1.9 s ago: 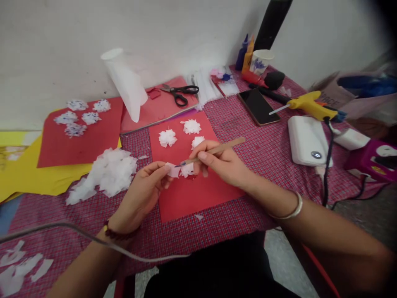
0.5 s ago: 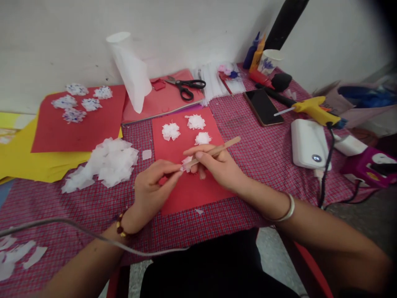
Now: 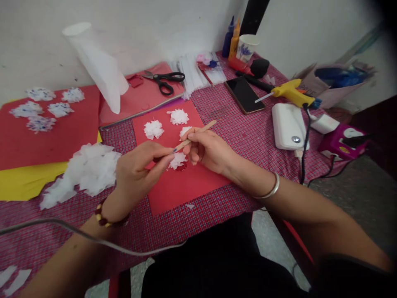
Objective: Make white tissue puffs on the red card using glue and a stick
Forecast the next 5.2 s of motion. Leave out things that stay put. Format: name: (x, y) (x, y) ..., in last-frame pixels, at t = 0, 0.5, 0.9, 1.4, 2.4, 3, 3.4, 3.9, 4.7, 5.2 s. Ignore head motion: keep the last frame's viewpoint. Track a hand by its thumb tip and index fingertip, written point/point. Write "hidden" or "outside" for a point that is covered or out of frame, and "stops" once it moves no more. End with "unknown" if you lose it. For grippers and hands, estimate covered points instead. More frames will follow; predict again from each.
wooden craft stick: (195, 137) (200, 133) (194, 140) (206, 129) (198, 136) (200, 137) (191, 144) (183, 145) (189, 146) (190, 133)
small white tissue square: (174, 151) (183, 156) (180, 157) hidden hidden hidden hidden hidden hidden hidden
small white tissue square: (130, 155) (130, 155) (130, 155) (130, 155) (133, 151) (148, 160) (152, 162) (153, 165) (161, 168) (170, 156)
left hand: (171, 158)/(173, 153) (180, 163)/(180, 164) (179, 158)/(175, 164) (178, 157)/(177, 163) (130, 154)/(130, 160) (154, 161)/(151, 162) (152, 161)/(154, 163) (144, 157)/(148, 166) (159, 170)/(161, 168) (169, 164)/(172, 157)
right hand: (185, 134)/(184, 139) (190, 141)/(191, 144) (186, 149)/(187, 154) (191, 139)/(191, 144) (190, 145)/(189, 149) (187, 147)/(187, 152) (176, 148)/(176, 150) (171, 151)/(171, 151) (172, 145)/(169, 154) (181, 129)/(180, 140)

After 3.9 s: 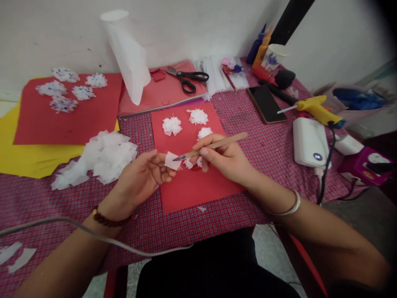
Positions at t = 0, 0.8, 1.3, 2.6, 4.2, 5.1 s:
wooden craft stick: (211, 147) (218, 148) (217, 135) (198, 155) (216, 137) (216, 139)
small white tissue square: (173, 161) (182, 166) (193, 155) hidden hidden hidden
left hand: (166, 152)/(169, 162) (180, 168)/(183, 166) (191, 163)/(194, 157) (188, 158)/(184, 163) (108, 147)/(108, 142) (159, 167)/(158, 171)
right hand: (199, 150)/(195, 150) (202, 144)/(194, 153) (208, 129)/(205, 140) (192, 160)/(191, 163) (207, 137)/(207, 142) (205, 136)/(207, 144)

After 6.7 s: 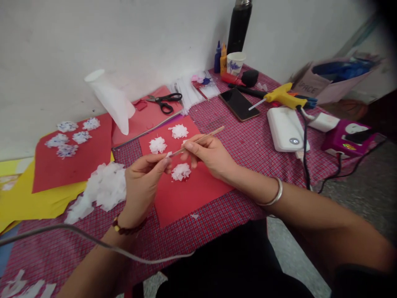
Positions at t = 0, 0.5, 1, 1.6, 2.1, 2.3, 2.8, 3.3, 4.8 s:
wooden craft stick: (197, 142) (201, 134) (199, 138) (194, 145) (200, 141) (198, 144) (197, 146) (197, 146) (201, 141)
small white tissue square: (169, 155) (178, 157) (192, 160) (188, 169) (194, 168) (191, 169) hidden hidden hidden
left hand: (168, 160)/(167, 157) (175, 159)/(176, 159) (190, 173)/(184, 174) (185, 168)/(181, 173) (186, 173)/(188, 171) (182, 168)/(181, 171) (180, 169)/(180, 172) (180, 170)/(180, 171) (111, 175)/(113, 172)
right hand: (183, 143)/(183, 149) (184, 136)/(185, 142) (190, 137)/(193, 145) (186, 155)/(190, 161) (189, 152)/(195, 156) (189, 155)/(194, 158) (188, 154)/(192, 158) (187, 155)/(191, 159) (191, 147)/(194, 152)

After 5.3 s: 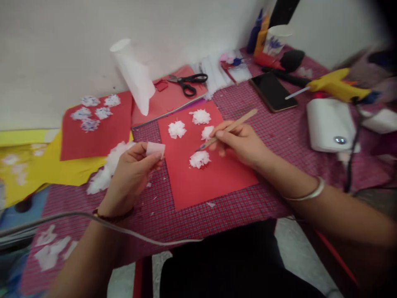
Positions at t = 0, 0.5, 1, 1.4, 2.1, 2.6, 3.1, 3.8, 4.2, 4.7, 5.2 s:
wooden craft stick: (228, 129) (218, 142) (217, 139) (220, 139) (242, 117) (234, 122) (239, 134) (225, 153) (244, 142) (224, 124) (225, 131)
small white tissue square: (156, 150) (184, 158) (185, 164) (180, 154) (205, 141) (213, 136) (214, 155) hidden hidden hidden hidden
left hand: (162, 155)/(158, 153) (192, 165)/(190, 167) (186, 166)/(192, 163) (183, 156)/(184, 151) (204, 141)/(204, 139) (211, 165)/(205, 156) (203, 154)/(202, 158) (204, 146)/(200, 154) (198, 141)/(196, 149) (114, 151)/(114, 154) (127, 160)/(128, 147)
right hand: (212, 131)/(212, 137) (203, 146)/(201, 148) (205, 143)/(202, 148) (203, 143)/(200, 146) (219, 117)/(222, 126) (220, 110)/(226, 127) (223, 142)/(226, 147) (210, 158)/(208, 162) (222, 145)/(220, 150) (211, 128)/(211, 133) (211, 134)/(211, 141)

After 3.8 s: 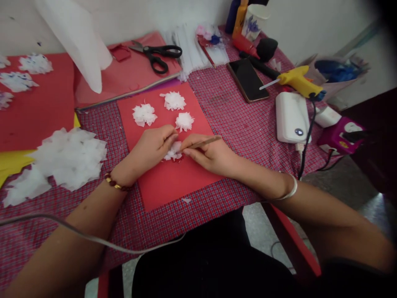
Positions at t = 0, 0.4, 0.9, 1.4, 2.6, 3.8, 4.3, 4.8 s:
wooden craft stick: (200, 144) (220, 132) (199, 109) (200, 118) (203, 127) (190, 140) (187, 151) (188, 146)
small white tissue square: hidden hidden hidden hidden (130, 141) (141, 173) (142, 162) (134, 194)
left hand: (178, 137)/(172, 145) (169, 130)/(168, 140) (38, 143)/(40, 148) (65, 157)/(67, 136) (140, 150)/(132, 152) (143, 175)/(152, 160) (143, 158)/(152, 154) (136, 160)/(137, 160)
right hand: (184, 150)/(181, 155) (196, 135)/(194, 142) (183, 114)/(184, 121) (184, 122)/(184, 130) (185, 131)/(180, 136) (173, 148)/(167, 152) (168, 164)/(164, 170) (171, 157)/(166, 162)

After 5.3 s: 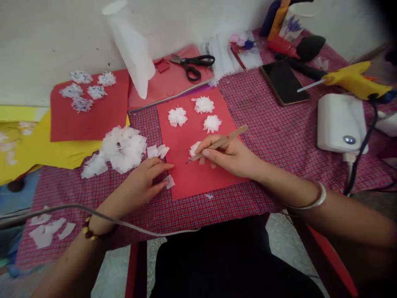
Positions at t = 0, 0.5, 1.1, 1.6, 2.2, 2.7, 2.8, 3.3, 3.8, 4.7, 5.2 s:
wooden craft stick: (217, 144) (226, 139) (219, 141) (224, 137) (239, 125) (241, 115) (236, 118) (217, 140) (215, 148) (228, 127) (228, 136)
small white tissue square: (169, 181) (175, 158) (185, 153) (188, 149) (213, 135) (230, 132) (221, 136) (204, 146) hidden hidden hidden
small white tissue square: (152, 151) (152, 151) (152, 151) (152, 151) (152, 151) (152, 151) (152, 151) (152, 151) (152, 151) (145, 148) (186, 146)
left hand: (165, 179)/(174, 170) (179, 159)/(175, 158) (187, 158)/(183, 156) (179, 144)/(183, 148) (197, 138)/(194, 138) (204, 135)/(204, 135) (200, 135)/(202, 136) (193, 146)/(196, 149) (190, 149)/(196, 151) (146, 153)/(145, 155) (191, 153)/(193, 148)
right hand: (200, 152)/(197, 155) (206, 146)/(202, 146) (204, 148)/(198, 149) (207, 142)/(202, 142) (219, 126)/(214, 133) (225, 113)/(220, 127) (215, 120)/(217, 132) (205, 149)/(203, 153) (202, 153)/(202, 157) (214, 129)/(218, 134) (210, 143)/(205, 144)

